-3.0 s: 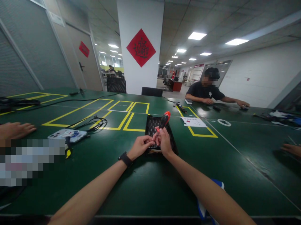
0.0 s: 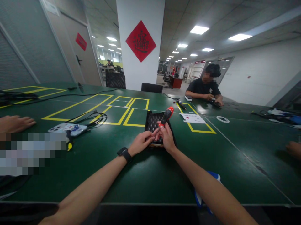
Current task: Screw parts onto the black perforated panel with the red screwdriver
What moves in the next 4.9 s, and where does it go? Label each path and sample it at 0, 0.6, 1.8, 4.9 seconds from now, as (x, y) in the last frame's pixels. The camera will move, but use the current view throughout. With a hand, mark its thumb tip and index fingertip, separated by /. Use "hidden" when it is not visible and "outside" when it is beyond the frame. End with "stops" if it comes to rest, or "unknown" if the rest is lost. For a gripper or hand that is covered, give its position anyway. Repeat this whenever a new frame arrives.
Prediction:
red and black screwdriver: (165, 118) (165, 118) (165, 120) (158, 115)
right hand: (163, 127)/(159, 123) (163, 126)/(159, 123) (162, 127)/(158, 123) (165, 117)/(167, 113)

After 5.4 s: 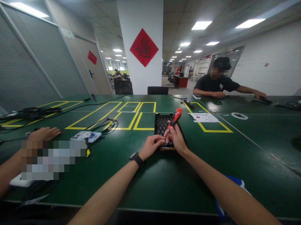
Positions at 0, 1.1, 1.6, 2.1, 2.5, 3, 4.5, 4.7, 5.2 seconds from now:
red and black screwdriver: (174, 121) (175, 121) (173, 121) (174, 122) (180, 121) (184, 122) stops
left hand: (165, 141)/(165, 140) (165, 141)/(164, 142) (165, 142)/(164, 143) (165, 142)/(164, 143) (163, 139)/(165, 136) (161, 137)/(162, 135) (165, 142)/(170, 143) stops
right hand: (172, 128)/(169, 122) (173, 129)/(168, 124) (173, 129)/(168, 124) (172, 129)/(168, 124) (178, 127)/(173, 124) (180, 125)/(178, 124) (183, 125)/(181, 126) stops

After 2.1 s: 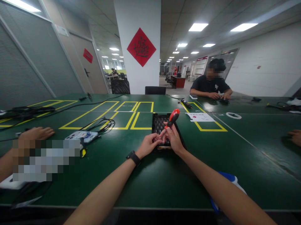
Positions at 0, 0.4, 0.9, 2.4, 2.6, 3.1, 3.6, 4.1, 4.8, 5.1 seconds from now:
red and black screwdriver: (171, 121) (177, 120) (181, 122) (183, 121) (182, 121) (182, 121) (185, 121) (185, 124) (181, 120) (183, 119)
left hand: (162, 141)/(161, 142) (160, 138)/(162, 135) (158, 136)/(160, 134) (163, 141)/(167, 142) (163, 141)/(167, 143) (164, 142)/(169, 144) (162, 139)/(167, 140) (150, 138)/(153, 129) (152, 136)/(154, 127) (171, 139)/(169, 138)
right hand: (169, 128)/(165, 124) (175, 126)/(170, 123) (177, 125)/(175, 124) (180, 124)/(178, 125) (180, 124)/(177, 125) (180, 124)/(177, 125) (184, 123)/(181, 124) (184, 124)/(182, 126) (178, 124)/(175, 125) (178, 125)/(176, 124)

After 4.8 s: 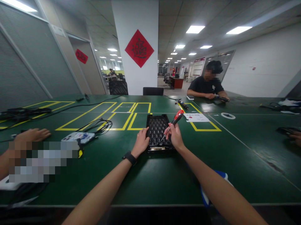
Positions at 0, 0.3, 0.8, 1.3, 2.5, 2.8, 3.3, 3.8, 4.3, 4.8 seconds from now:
red and black screwdriver: (175, 121) (177, 120) (172, 119) stops
left hand: (148, 137)/(150, 128) (166, 139)/(164, 138) (164, 141)/(162, 140) stops

